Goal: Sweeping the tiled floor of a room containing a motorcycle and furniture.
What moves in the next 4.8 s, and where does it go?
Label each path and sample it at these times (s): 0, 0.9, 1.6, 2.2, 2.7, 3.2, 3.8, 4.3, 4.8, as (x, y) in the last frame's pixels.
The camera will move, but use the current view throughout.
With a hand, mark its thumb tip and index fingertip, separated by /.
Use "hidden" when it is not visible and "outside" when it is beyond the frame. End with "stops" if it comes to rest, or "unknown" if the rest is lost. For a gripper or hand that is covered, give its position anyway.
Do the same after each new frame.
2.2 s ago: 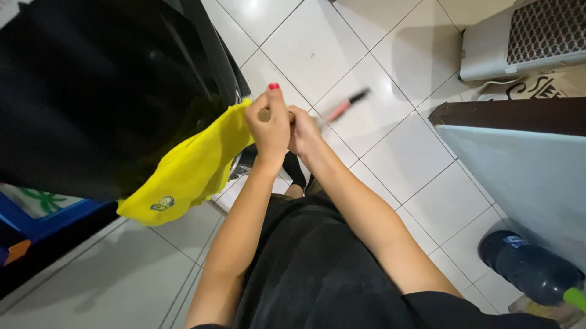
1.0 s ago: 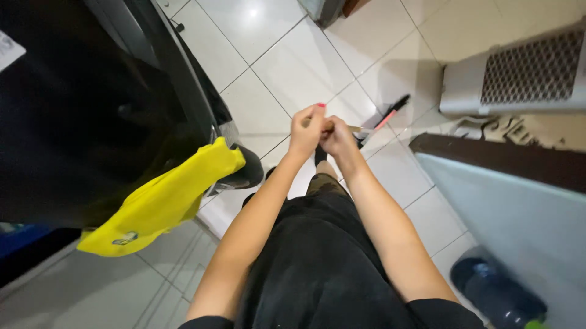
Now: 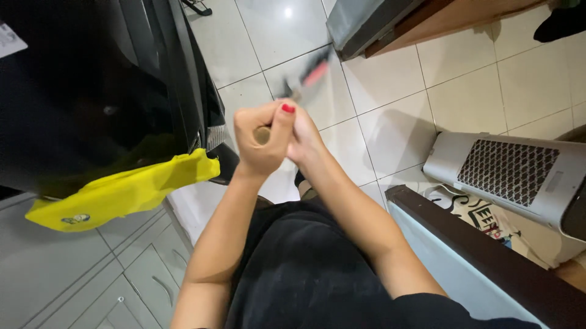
broom with wooden handle and pink-black head: (299, 89) (300, 97) (307, 132) (306, 196) (308, 125) (313, 52) (311, 175) (307, 130) (283, 78)
left hand: (288, 104)/(284, 129) (283, 109)/(287, 126) (345, 183)/(335, 182) (370, 141)/(357, 147) (396, 75)/(374, 88) (384, 95)/(370, 102) (363, 82)/(349, 99) (389, 68)/(366, 87) (361, 70)/(342, 83)
right hand: (282, 98)/(276, 106) (274, 102)/(273, 108) (316, 124)/(315, 131) (325, 141)/(320, 149) (339, 82)/(336, 93) (321, 68)/(325, 71) (319, 105)/(315, 115) (331, 84)/(327, 95) (305, 60)/(306, 72)

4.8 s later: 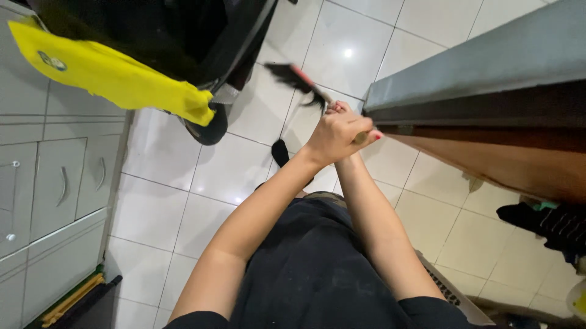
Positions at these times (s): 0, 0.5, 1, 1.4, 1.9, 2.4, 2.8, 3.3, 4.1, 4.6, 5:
broom with wooden handle and pink-black head: (320, 95) (266, 81) (238, 95) (313, 40) (276, 63) (244, 121) (253, 89) (318, 24) (252, 89) (280, 42) (307, 8)
left hand: (380, 135)/(361, 133) (359, 105)/(340, 113) (314, 78)/(306, 91) (380, 49)/(371, 66) (372, 35)/(359, 61) (303, 70)/(302, 88) (339, 37)/(337, 52) (403, 18)/(388, 37) (337, 54)/(329, 72) (363, 20)/(350, 41) (394, 7)/(382, 23)
right hand: (345, 96)/(338, 105) (298, 95)/(291, 101) (292, 82)/(269, 97) (313, 71)/(298, 84) (301, 70)/(298, 76) (269, 98)/(266, 104) (284, 72)/(281, 77) (342, 36)/(344, 43) (277, 86)/(273, 93) (295, 46)/(287, 53) (325, 19)/(314, 23)

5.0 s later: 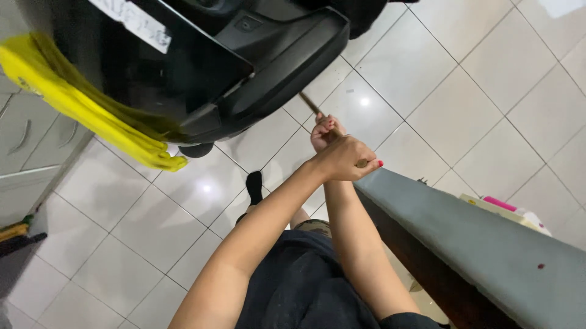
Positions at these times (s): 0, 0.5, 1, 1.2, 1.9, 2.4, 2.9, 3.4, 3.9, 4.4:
broom with wooden handle and pink-black head: (314, 108) (328, 129) (306, 152) (279, 173) (333, 150) (413, 93) (428, 127) (374, 153) (406, 118) (386, 160)
left hand: (380, 163)/(366, 168) (395, 206)/(375, 203) (348, 245)/(332, 244) (343, 255)/(321, 252) (411, 216)/(385, 202) (407, 176)/(395, 168) (506, 244)/(471, 215) (458, 219)/(434, 204) (426, 198)/(410, 189) (472, 241)/(441, 221)
right hand: (332, 114)/(321, 113) (354, 145)/(345, 143) (320, 165)/(318, 173) (303, 174)/(299, 179) (360, 150)/(353, 158) (385, 119)/(385, 124) (415, 144)/(410, 149) (406, 160)/(399, 164) (393, 133)/(390, 141) (423, 192)/(406, 188)

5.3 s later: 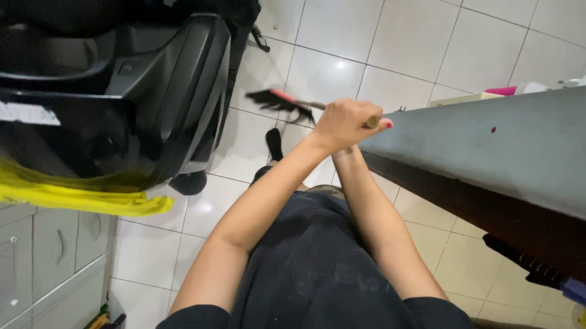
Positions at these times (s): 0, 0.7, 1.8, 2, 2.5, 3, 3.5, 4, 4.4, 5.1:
broom with wooden handle and pink-black head: (309, 104) (324, 34) (297, 85) (309, 65) (318, 38) (331, 8) (317, 60) (320, 75) outside (387, 41)
left hand: (389, 124)/(371, 121) (346, 102)/(337, 96) (389, 71)/(369, 65) (388, 74)/(367, 66) (377, 64)/(358, 55) (345, 83)/(337, 75) (296, 5)/(278, 28) (314, 3)/(295, 27) (349, 14)/(328, 23) outside
right hand: (365, 108)/(353, 114) (330, 62)/(329, 68) (363, 69)/(353, 72) (359, 66)/(351, 69) (348, 61)/(343, 63) (334, 46)/(333, 47) (310, 63)/(301, 59) (296, 56)/(291, 51) (321, 24)/(319, 32) (354, 37)/(351, 35)

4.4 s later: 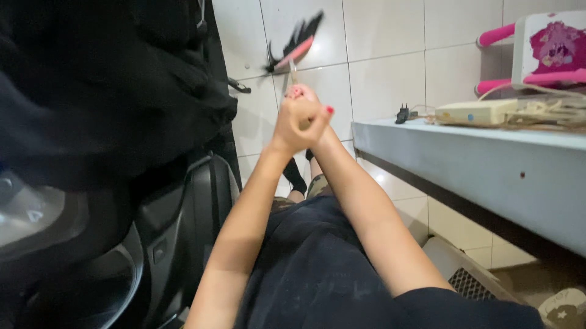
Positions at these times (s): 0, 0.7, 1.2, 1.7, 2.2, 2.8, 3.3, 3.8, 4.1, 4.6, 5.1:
broom with wooden handle and pink-black head: (293, 69) (367, 83) outside (369, 58) outside outside (347, 28) outside outside (451, 19) outside
left hand: (327, 108)/(310, 122) (338, 33)/(332, 57) (380, 3)/(362, 31) outside/(312, 5) outside outside outside outside outside outside outside
right hand: (295, 85)/(297, 94) (330, 74)/(326, 75) (323, 30)/(329, 38) (325, 47)/(323, 49) (275, 18)/(275, 23) (311, 6)/(309, 10) (306, 31)/(305, 34) (324, 2)/(328, 14) (381, 1)/(376, 6) (406, 27)/(410, 32) outside

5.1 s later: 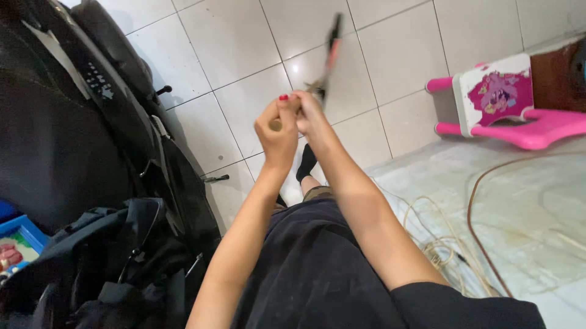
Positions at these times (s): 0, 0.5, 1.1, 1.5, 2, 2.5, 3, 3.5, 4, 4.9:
broom with wooden handle and pink-black head: (320, 84) (306, 82) (328, 120) (245, 53) (244, 17) (335, 39) outside outside outside outside
left hand: (285, 98)/(296, 103) (303, 95)/(298, 118) (261, 83)/(267, 101) (200, 42)/(210, 68) (234, 11)/(235, 45) (276, 8)/(283, 29) outside outside outside outside
right hand: (293, 90)/(296, 96) (289, 85)/(291, 95) (288, 104)/(291, 106) (227, 62)/(220, 68) (250, 33)/(251, 43) (303, 44)/(306, 46) outside outside outside outside

